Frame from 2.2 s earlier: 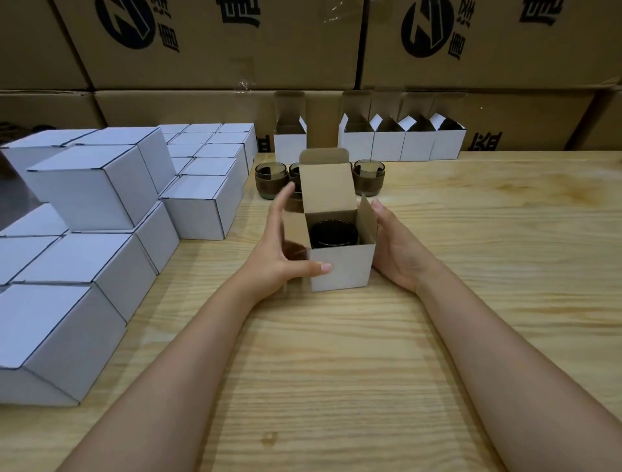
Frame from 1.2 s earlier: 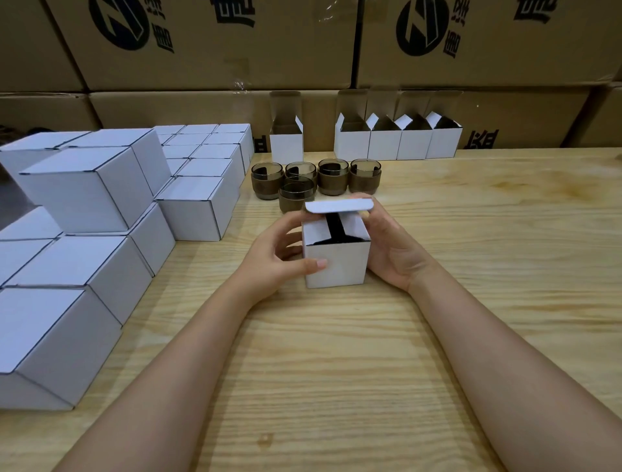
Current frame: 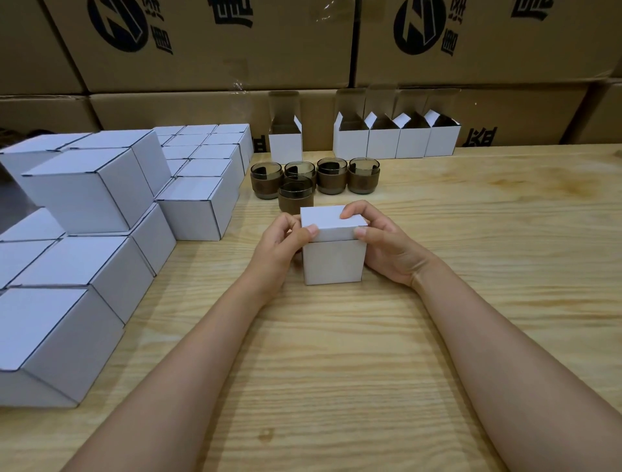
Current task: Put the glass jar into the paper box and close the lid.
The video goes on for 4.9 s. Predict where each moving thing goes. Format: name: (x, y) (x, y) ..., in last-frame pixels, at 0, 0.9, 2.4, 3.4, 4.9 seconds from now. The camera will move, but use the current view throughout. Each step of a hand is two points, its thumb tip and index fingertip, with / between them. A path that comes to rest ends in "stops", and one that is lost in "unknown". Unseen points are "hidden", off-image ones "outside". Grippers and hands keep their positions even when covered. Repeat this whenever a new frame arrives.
white paper box: (333, 248) (320, 233) (180, 236) stops
white paper box: (286, 142) (286, 142) (286, 142) (282, 138) (306, 229)
left hand: (313, 228)/(299, 237) (341, 243)/(321, 233) (273, 235)/(274, 231) (283, 252)/(283, 257) (319, 267)/(265, 184)
right hand: (347, 233)/(342, 219) (338, 215)/(337, 192) (342, 229)/(332, 224) (282, 129)/(286, 131) (323, 236)/(322, 243)

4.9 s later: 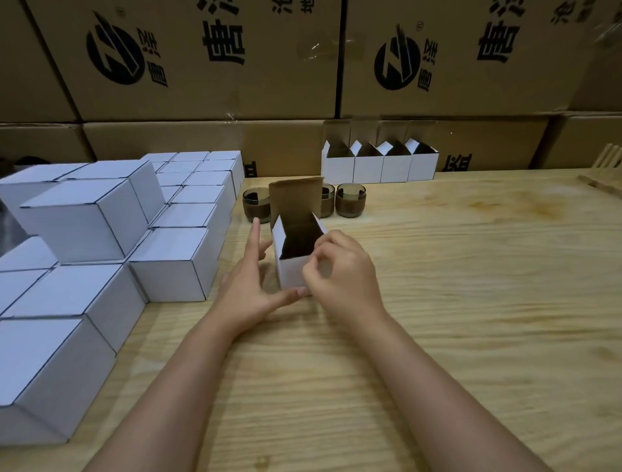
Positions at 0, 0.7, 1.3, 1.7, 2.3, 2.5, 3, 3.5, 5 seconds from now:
white paper box: (298, 255) (304, 265) (310, 271) (313, 274) (318, 274) (318, 274) (319, 273) stops
smoky brown glass jar: (282, 222) (282, 222) (282, 222) (282, 222) (282, 222) (282, 222) (278, 225) (257, 178) (315, 251)
left hand: (312, 291)/(258, 212) (303, 289)/(267, 212) (304, 300)/(267, 236) (302, 304)/(271, 253) (309, 304)/(281, 249) (310, 305)/(280, 251) (310, 302)/(279, 251) (311, 301)/(279, 247) (309, 296)/(272, 245)
right hand: (315, 261)/(314, 267) (346, 244)/(331, 224) (348, 247)/(329, 233) (352, 242)/(330, 222) (296, 200)/(310, 205) (275, 219)/(286, 194) (266, 227)/(276, 228) (253, 173)/(265, 150) (355, 164)/(349, 161)

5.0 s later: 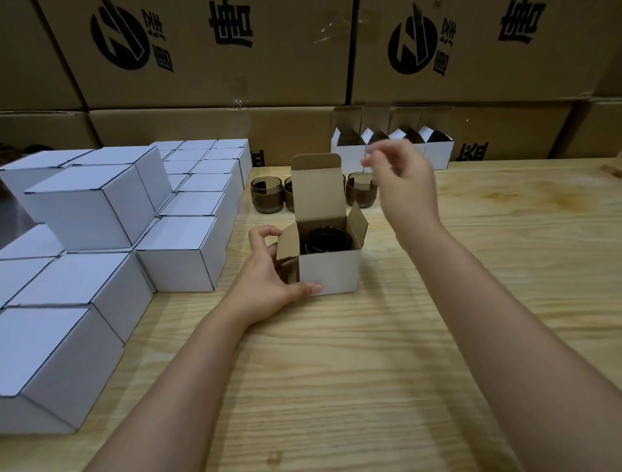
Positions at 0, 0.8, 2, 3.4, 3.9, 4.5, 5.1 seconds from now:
white paper box: (328, 260) (327, 260) (325, 257) (176, 284) (155, 295) stops
left hand: (320, 287)/(282, 235) (322, 286)/(316, 231) (321, 285)/(304, 213) (178, 297)/(162, 300) (206, 281)/(190, 260) (297, 270)/(286, 245) (303, 282)/(295, 281)
right hand: (371, 148)/(365, 146) (341, 231)/(339, 196) (340, 233)/(337, 232) (354, 228)/(333, 225) (350, 231)/(332, 228) (391, 218)/(380, 212) (367, 149)/(361, 139)

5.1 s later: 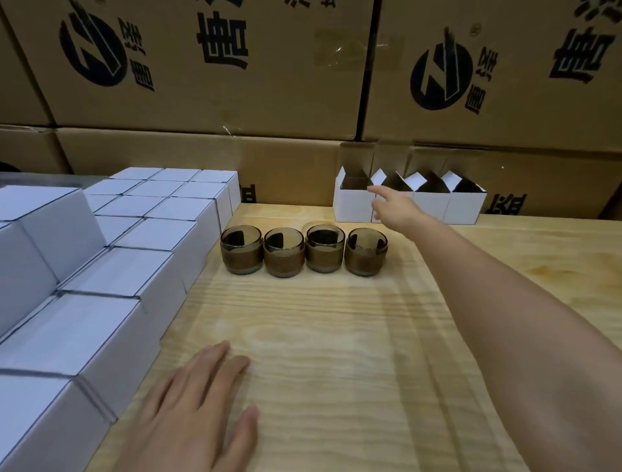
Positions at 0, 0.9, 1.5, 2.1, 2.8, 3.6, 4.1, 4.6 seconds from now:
white paper box: (354, 198) (380, 184) (296, 390) (296, 414) (296, 405) (289, 429) (292, 422) (283, 396)
left hand: (256, 421)/(253, 396) (251, 403)/(249, 340) outside/(239, 315) outside/(259, 332) outside/(256, 328) outside/(250, 314) (242, 409)/(220, 350) (282, 424)/(208, 339)
right hand: (377, 197)/(371, 183) (399, 176)/(393, 178) (322, 375)/(309, 384) (371, 347)/(360, 316) (355, 359)/(317, 316) (350, 376)/(304, 329) (350, 375)/(306, 325) (383, 271)/(387, 246)

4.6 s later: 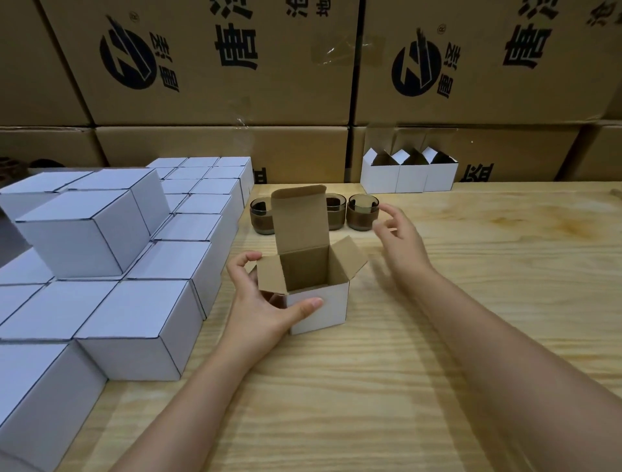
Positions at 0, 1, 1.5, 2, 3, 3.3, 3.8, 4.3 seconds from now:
smoky brown glass jar: (363, 212) (375, 241) (310, 242) (302, 270) hidden hidden hidden hidden
left hand: (318, 304)/(267, 257) (312, 301)/(264, 254) (313, 299)/(264, 252) (314, 298)/(268, 259) (321, 296)/(296, 258) (317, 297)/(296, 261) (312, 297)/(274, 269) (298, 273)/(275, 264)
right hand: (377, 218)/(378, 202) (369, 224)/(384, 235) (296, 221)/(325, 234) (284, 269)/(314, 280) (316, 253)/(315, 223) (318, 260)/(317, 243) (313, 281)/(317, 261) (323, 267)/(318, 270)

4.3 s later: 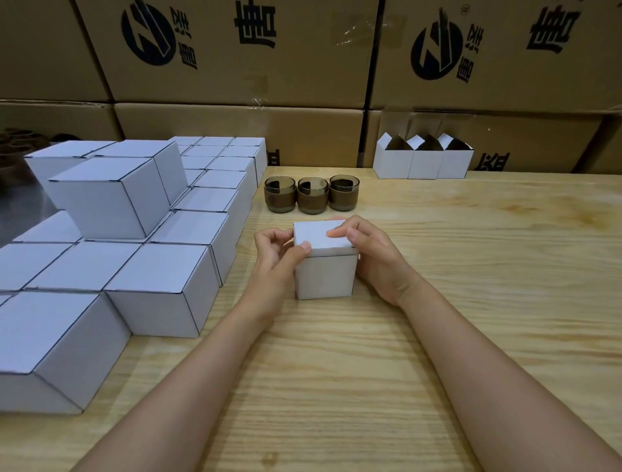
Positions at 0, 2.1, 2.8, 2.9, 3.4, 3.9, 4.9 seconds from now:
white paper box: (326, 261) (136, 342) stops
white paper box: (393, 159) (393, 159) (393, 159) (393, 159) (393, 159) (390, 155) (366, 228)
left hand: (313, 244)/(290, 236) (326, 285)/(312, 275) (320, 244)/(319, 246) (319, 242)/(319, 245) (333, 238)/(322, 246) (335, 240)/(319, 248) (365, 254)/(337, 193)
right hand: (337, 238)/(332, 241) (326, 255)/(336, 237) (367, 290)/(373, 281) (366, 287)/(372, 280) (381, 178)/(385, 174) (395, 157)/(392, 155) (368, 220)/(374, 219)

